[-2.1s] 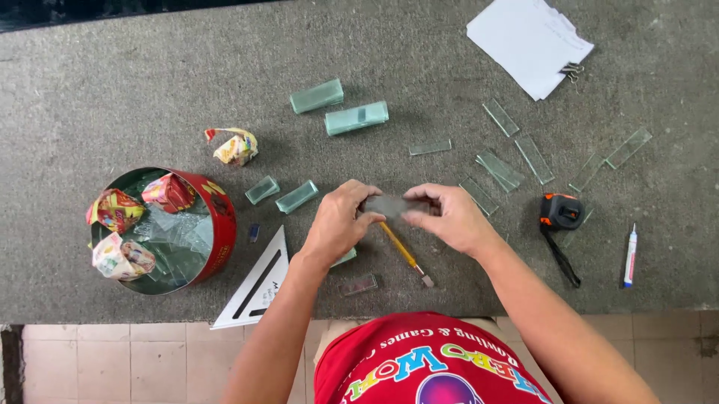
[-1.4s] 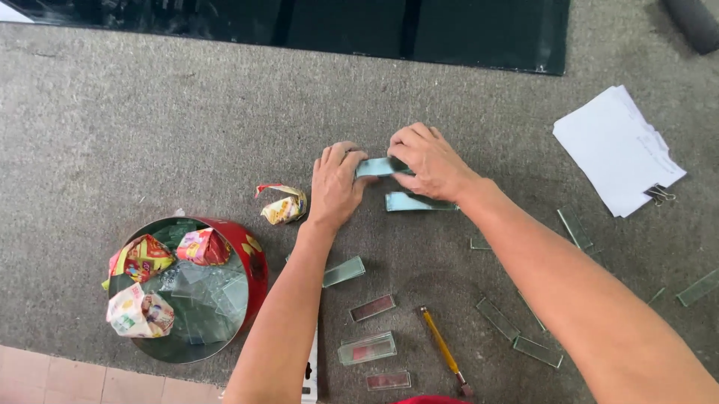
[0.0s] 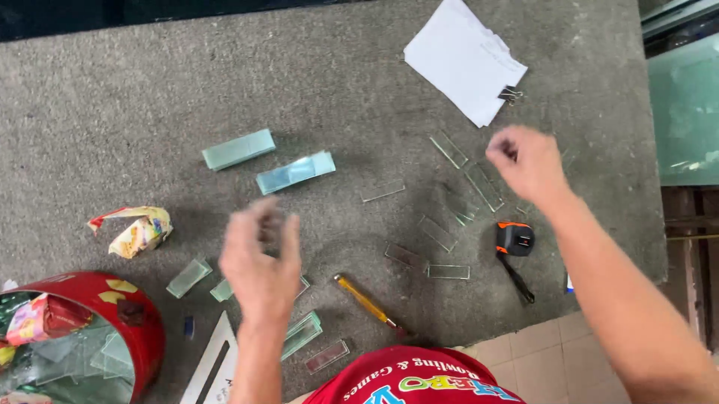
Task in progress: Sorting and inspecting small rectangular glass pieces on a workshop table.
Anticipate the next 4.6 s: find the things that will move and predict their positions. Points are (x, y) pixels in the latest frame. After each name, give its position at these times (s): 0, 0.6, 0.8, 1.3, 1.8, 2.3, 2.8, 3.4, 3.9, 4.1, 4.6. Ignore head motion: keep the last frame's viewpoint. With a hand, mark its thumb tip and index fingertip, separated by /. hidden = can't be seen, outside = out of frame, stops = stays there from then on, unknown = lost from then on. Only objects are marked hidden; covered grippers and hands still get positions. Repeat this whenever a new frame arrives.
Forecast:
long clear glass strip: (484, 187) (484, 187) (484, 187) (485, 185) (455, 204) (468, 207) stops
few overlapping clear glass strips: (455, 202) (439, 209) (439, 209) (442, 205) (428, 210) (428, 209) (419, 215) (413, 225) (426, 240) (453, 253) (453, 254)
left hand: (296, 218)/(281, 203) (449, 305)/(444, 292) (453, 295)/(442, 282) (452, 217)/(421, 208) (435, 215)/(433, 224) (432, 213)/(425, 215) (425, 209)/(419, 204) (402, 222)/(412, 216) (430, 238)/(423, 237) (455, 245)/(437, 237) (472, 252)/(452, 241)
right hand: (489, 152)/(490, 152) (447, 223)/(463, 216) (460, 218)/(462, 211) (491, 203)/(501, 191) (457, 220)/(467, 205) (484, 206)/(479, 203) (439, 227)/(450, 213) (440, 234)/(436, 232) (467, 281)/(466, 219) (471, 307)/(468, 221) (484, 306)/(493, 215)

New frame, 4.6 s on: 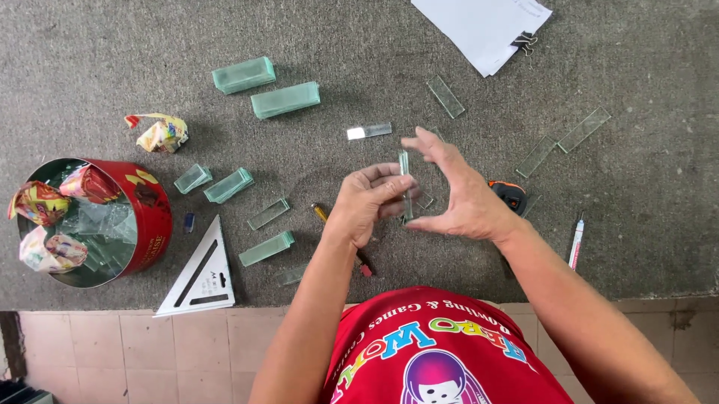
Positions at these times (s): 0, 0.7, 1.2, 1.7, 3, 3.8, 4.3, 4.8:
few overlapping clear glass strips: (406, 185) (368, 186) (377, 186) (369, 196) (379, 218) (405, 212) (409, 202) (427, 218)
clear rectangular glass piece: (420, 195) (407, 184) (387, 197) hidden hidden hidden hidden hidden
clear glass strip: (536, 156) (536, 156) (536, 156) (536, 156) (584, 143) (518, 132) (414, 204) hidden
left hand: (409, 174)/(402, 168) (370, 181)/(365, 172) (382, 189)/(380, 179) (375, 192)/(375, 182) (370, 205)/(385, 194) (398, 200)/(410, 188) (408, 200)/(418, 192) (431, 209)/(435, 198)
right hand: (408, 226)/(418, 126) (413, 201)/(422, 194) (386, 207)/(389, 200) (426, 207)/(426, 196) (579, 147)/(589, 168) (512, 162)/(527, 162) (422, 238)/(426, 216) (416, 262)/(418, 166)

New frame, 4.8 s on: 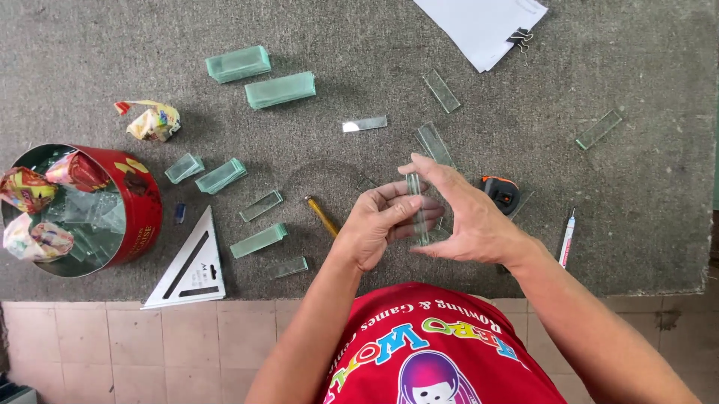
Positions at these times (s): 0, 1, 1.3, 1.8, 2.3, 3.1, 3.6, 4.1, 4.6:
few overlapping clear glass strips: (418, 208) (408, 219) (260, 100) (222, 51) hidden hidden hidden hidden hidden
left hand: (422, 199)/(426, 188) (416, 223)/(409, 212) (263, 126)/(260, 104) (218, 65)/(218, 40) (238, 114)/(240, 94) (279, 167)/(281, 147) (235, 242)/(235, 221) (243, 271)/(235, 240) (221, 278)/(193, 240)
right hand: (407, 252)/(410, 154) (401, 261)/(413, 168) (372, 241)/(383, 178) (354, 238)/(357, 212) (346, 224)/(358, 206) (348, 226)/(358, 208) (345, 230)/(349, 213) (231, 270)/(247, 244) (248, 248)/(247, 231)

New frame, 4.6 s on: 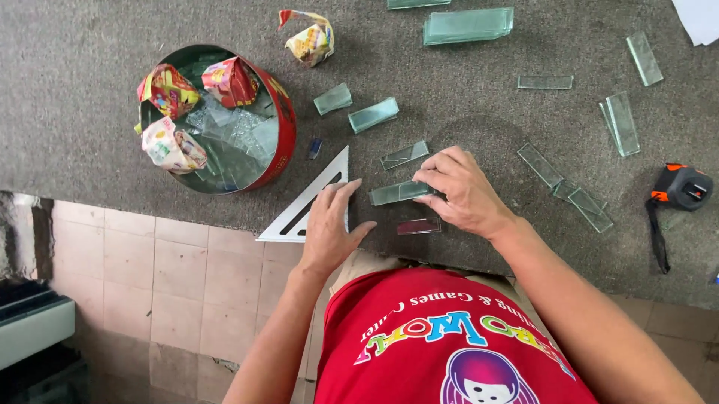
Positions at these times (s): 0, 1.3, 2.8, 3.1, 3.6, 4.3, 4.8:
clear rectangular glass piece: (589, 209) (589, 209) (589, 209) (589, 209) (594, 205) (612, 205) (679, 228)
clear rectangular glass piece: (540, 165) (540, 165) (540, 165) (540, 165) (540, 165) (554, 169) (591, 191)
left hand: (371, 225)/(358, 179) (384, 205)/(365, 188) (384, 210)/(387, 178) (386, 210)/(388, 182) (494, 233)/(496, 211) (562, 177)/(577, 165) (627, 187)/(620, 177)
right hand: (415, 198)/(416, 180) (426, 216)/(433, 168) (422, 198)/(412, 187) (417, 207)/(414, 185) (595, 221)/(613, 209) (628, 215)/(627, 209) (700, 235)/(683, 227)

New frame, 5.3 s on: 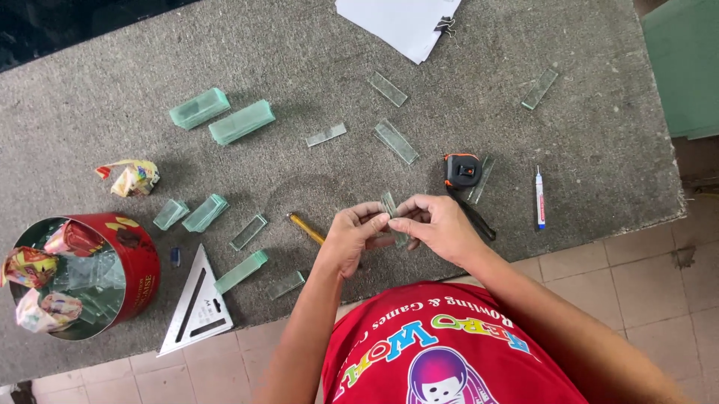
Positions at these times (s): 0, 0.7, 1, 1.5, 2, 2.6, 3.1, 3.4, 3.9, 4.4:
clear rectangular glass piece: (386, 89) (386, 89) (387, 88) (492, 108) (488, 176) (488, 181) (481, 163) (555, 105) hidden hidden
long clear glass strip: (539, 88) (539, 88) (539, 88) (539, 88) (539, 88) (539, 88) (539, 88) (539, 88) (532, 85) (398, 183)
clear rectangular glass piece: (394, 218) (390, 216) (368, 203) (386, 195) (413, 200) (444, 186) (434, 177) (353, 152) (356, 177) (359, 200)
thin clear glass strip: (481, 180) (481, 180) (481, 180) (481, 180) (494, 177) (490, 170) (479, 150) hidden hidden hidden
left hand: (391, 212)/(391, 206) (394, 207)/(389, 205) (373, 188)/(371, 191) (385, 183)/(387, 182) (417, 189)/(422, 181) (442, 166)/(454, 164) (441, 170)/(443, 160) (378, 144)/(365, 144) (337, 126)/(320, 125) (360, 180)/(366, 178)
right hand: (392, 226)/(396, 217) (387, 219)/(397, 220) (392, 108)/(399, 95) (491, 120)/(495, 120) (486, 189)/(498, 181) (486, 191)/(481, 180) (488, 172)/(483, 164) (551, 109)/(557, 101) (529, 93)/(540, 99) (401, 191)/(409, 184)

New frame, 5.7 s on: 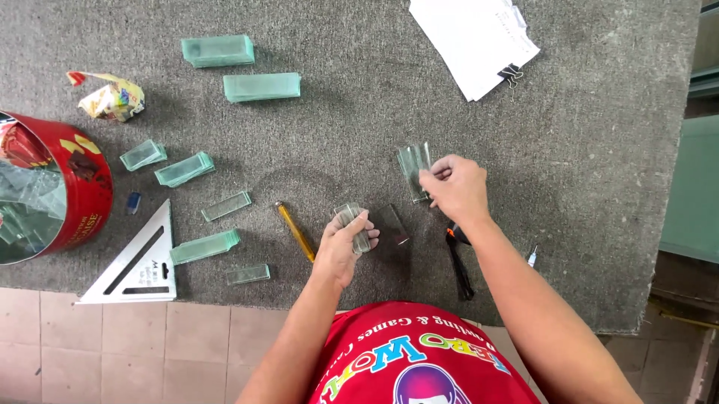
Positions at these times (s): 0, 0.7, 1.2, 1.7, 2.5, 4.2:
long clear glass strip: (412, 174) (400, 189) hidden hidden hidden hidden
clear rectangular glass piece: (354, 228) (357, 254) hidden hidden hidden hidden
left hand: (365, 212)/(366, 214) (361, 228)/(362, 237) unknown
right hand: (420, 176)/(431, 177) (390, 201)/(413, 198) unknown

